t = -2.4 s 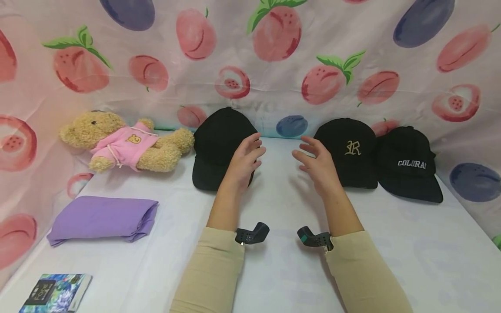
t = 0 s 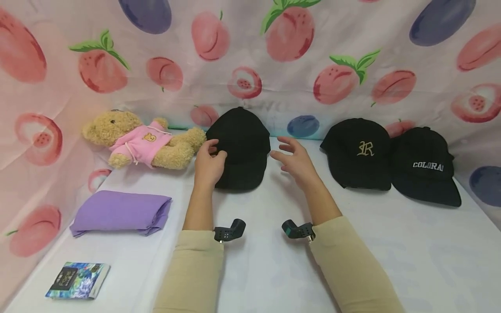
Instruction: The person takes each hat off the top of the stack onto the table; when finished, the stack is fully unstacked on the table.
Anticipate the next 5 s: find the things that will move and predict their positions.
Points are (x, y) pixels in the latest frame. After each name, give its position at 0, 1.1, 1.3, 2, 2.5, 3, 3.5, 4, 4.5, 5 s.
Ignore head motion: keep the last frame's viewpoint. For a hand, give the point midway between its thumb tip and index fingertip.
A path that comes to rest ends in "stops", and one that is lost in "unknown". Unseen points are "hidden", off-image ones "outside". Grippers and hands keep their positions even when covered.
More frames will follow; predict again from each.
plain black baseball cap: (238, 149) (237, 149) (238, 150) (237, 150) (237, 150) (238, 150) (238, 150) (243, 150) (249, 149) (255, 150)
left hand: (222, 146) (215, 147) (217, 148) (217, 149) (217, 149) (217, 150) (218, 150) (221, 147) (228, 144) (232, 144)
right hand: (275, 145) (266, 148) (263, 150) (259, 153) (261, 153) (262, 153) (264, 152) (268, 150) (275, 148) (280, 149)

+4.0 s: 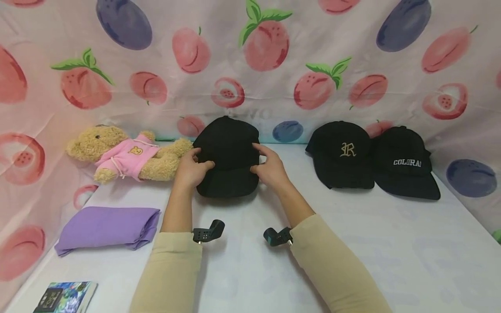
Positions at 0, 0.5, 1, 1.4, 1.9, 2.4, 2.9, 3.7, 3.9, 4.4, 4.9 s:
plain black baseball cap: (228, 156) (233, 155) (239, 156) (241, 155) (245, 155) (252, 154) (255, 154) (263, 153) (266, 153) (273, 153) (278, 153)
left hand: (208, 155) (213, 152) (218, 152) (220, 151) (226, 150) (231, 150) (235, 150) (242, 149) (244, 149) (251, 149) (256, 149)
right hand: (253, 156) (260, 154) (265, 154) (267, 153) (272, 153) (278, 152) (282, 153) (290, 152) (292, 152) (300, 153) (305, 152)

